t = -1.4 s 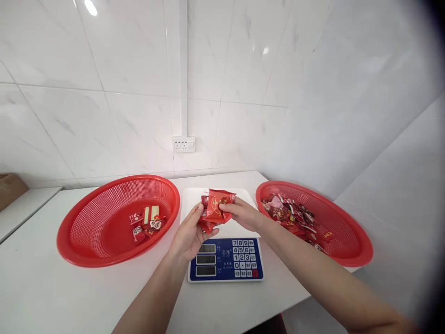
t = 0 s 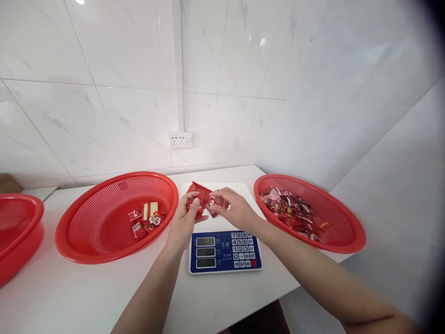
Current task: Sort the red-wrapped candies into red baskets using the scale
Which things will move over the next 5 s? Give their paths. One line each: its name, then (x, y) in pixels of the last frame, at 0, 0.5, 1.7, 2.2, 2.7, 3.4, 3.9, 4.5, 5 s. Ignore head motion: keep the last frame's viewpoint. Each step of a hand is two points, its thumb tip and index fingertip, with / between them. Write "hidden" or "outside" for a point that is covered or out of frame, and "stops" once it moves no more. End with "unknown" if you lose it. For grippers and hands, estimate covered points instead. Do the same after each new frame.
large red candy packet: (198, 199) (182, 191) (192, 192) (193, 192) (195, 193) (194, 193) (190, 193) stops
red candy with round white logo: hidden hidden hidden hidden hidden (280, 190) (242, 192) (240, 191) (238, 197)
left hand: (197, 197)/(197, 194) (182, 193)/(180, 183) (185, 190)/(186, 183) (186, 189)/(186, 183) (188, 190)/(188, 184) (187, 191)/(187, 184) (183, 193)/(185, 186) stops
right hand: (214, 203)/(211, 196) (225, 213)/(222, 207) (218, 209)/(215, 200) (291, 224)/(289, 214) unknown

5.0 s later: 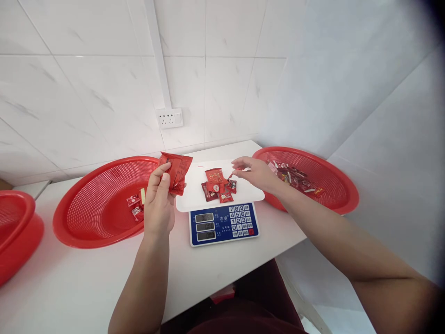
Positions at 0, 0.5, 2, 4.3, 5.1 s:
large red candy packet: (176, 173) (175, 173) (166, 171) (174, 171) (168, 173)
yellow candy: hidden hidden hidden (293, 174) (229, 169)
left hand: (167, 172)/(171, 165) (167, 173)/(170, 165) (155, 174)/(158, 163) (165, 173)/(165, 163) (159, 176)/(160, 167)
right hand: (234, 171)/(232, 166) (236, 166)/(233, 163) (262, 197)/(258, 195) (296, 171)/(300, 175) (253, 172)/(253, 173)

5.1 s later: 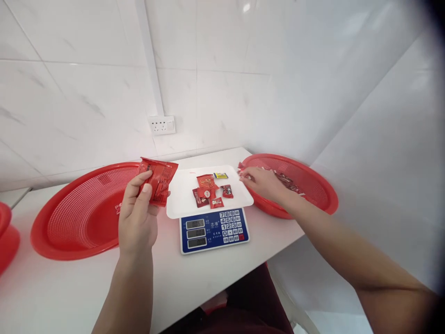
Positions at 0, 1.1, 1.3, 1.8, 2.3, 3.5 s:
large red candy packet: (158, 180) (160, 180) (178, 187) (252, 234) (264, 230) (262, 229)
left hand: (149, 183)/(150, 173) (151, 183)/(153, 173) (170, 190)/(166, 174) (222, 212)/(225, 201) (209, 201)/(209, 187) (232, 192)/(226, 184)
right hand: (242, 178)/(242, 179) (276, 184)/(276, 184) (271, 191)/(267, 186) (258, 231)/(250, 229) (267, 226)/(262, 224) (267, 225)/(260, 222)

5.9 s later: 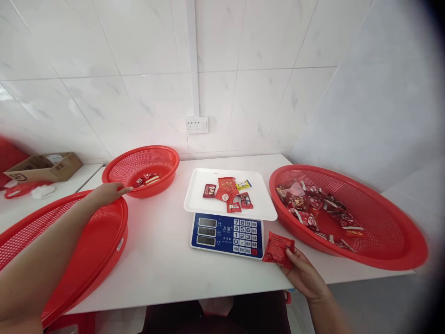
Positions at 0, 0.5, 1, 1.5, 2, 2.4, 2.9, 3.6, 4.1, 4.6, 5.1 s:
dark red candy packet: (209, 190) (209, 190) (209, 190) (209, 190) (209, 190) (209, 190) (211, 191) (182, 197) (159, 202) stops
small red candy with white lettering: (234, 207) (234, 207) (234, 207) (234, 207) (234, 207) (234, 207) (234, 207) (234, 207) (234, 207) (234, 208) (184, 188)
red candy with round white logo: (224, 196) (224, 196) (224, 196) (224, 196) (224, 196) (224, 196) (224, 196) (224, 196) (222, 192) (131, 208) (131, 208)
red plastic basket: (141, 171) (71, 178) (54, 193) stops
red plastic basket: (63, 255) (63, 255) (96, 223) (130, 207) stops
left hand: (134, 187)/(123, 195) (94, 178)/(92, 184) (140, 176)/(128, 173) (183, 179)/(182, 180) (210, 204)/(205, 207) (211, 202)/(208, 204) (213, 196)/(216, 192) (182, 182)/(184, 177) (221, 195)/(219, 193) (231, 202)/(230, 200) (191, 189)/(191, 187)

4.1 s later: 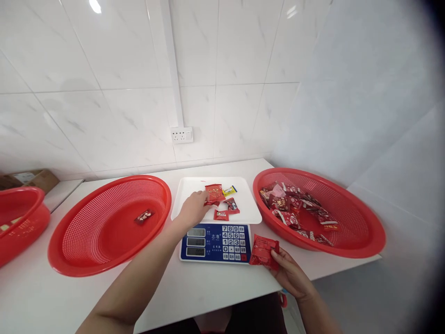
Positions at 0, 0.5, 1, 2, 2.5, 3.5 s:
orange-red packet with gold print: (215, 193) (215, 193) (215, 193) (215, 193) (192, 188) (125, 221)
small red candy with white lettering: (221, 215) (221, 216) (170, 199) hidden hidden hidden
red candy with round white logo: (207, 201) (108, 227) stops
yellow candy: (229, 190) (229, 190) (229, 190) (229, 190) (229, 190) (159, 199)
left hand: (208, 203)/(206, 201) (217, 210)/(216, 208) (176, 200)/(177, 198) (183, 197)/(185, 190) (183, 192)/(187, 186) (162, 199)/(164, 189)

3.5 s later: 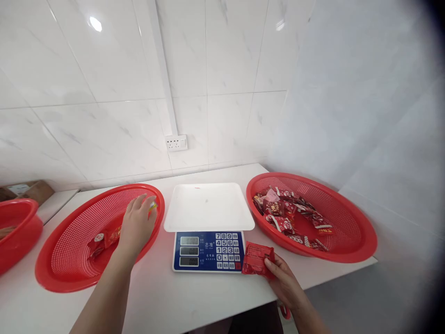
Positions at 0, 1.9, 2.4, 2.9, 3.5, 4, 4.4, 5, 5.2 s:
large red candy packet: (259, 260) (211, 213) stops
yellow candy: (152, 208) hidden hidden (103, 243) (103, 243) (103, 243) (103, 243) hidden hidden
red candy with yellow print: hidden hidden hidden hidden hidden (208, 211) (207, 226) stops
dark red packet with cream picture: hidden hidden hidden hidden hidden (189, 201) (167, 197) (191, 211) (205, 196)
small red and white candy: hidden hidden hidden hidden hidden (178, 197) (155, 199) (181, 205) (175, 202)
left hand: (154, 208)/(156, 198) (167, 240)/(168, 235) (167, 240)/(169, 235) (168, 239)/(169, 235) (196, 238)/(198, 223) (181, 191)/(190, 189) (158, 192)/(169, 193) (187, 206)/(189, 215) (181, 204)/(179, 200)
right hand: (265, 258)/(256, 252) (294, 238)/(279, 206) (300, 238)/(290, 226) unknown

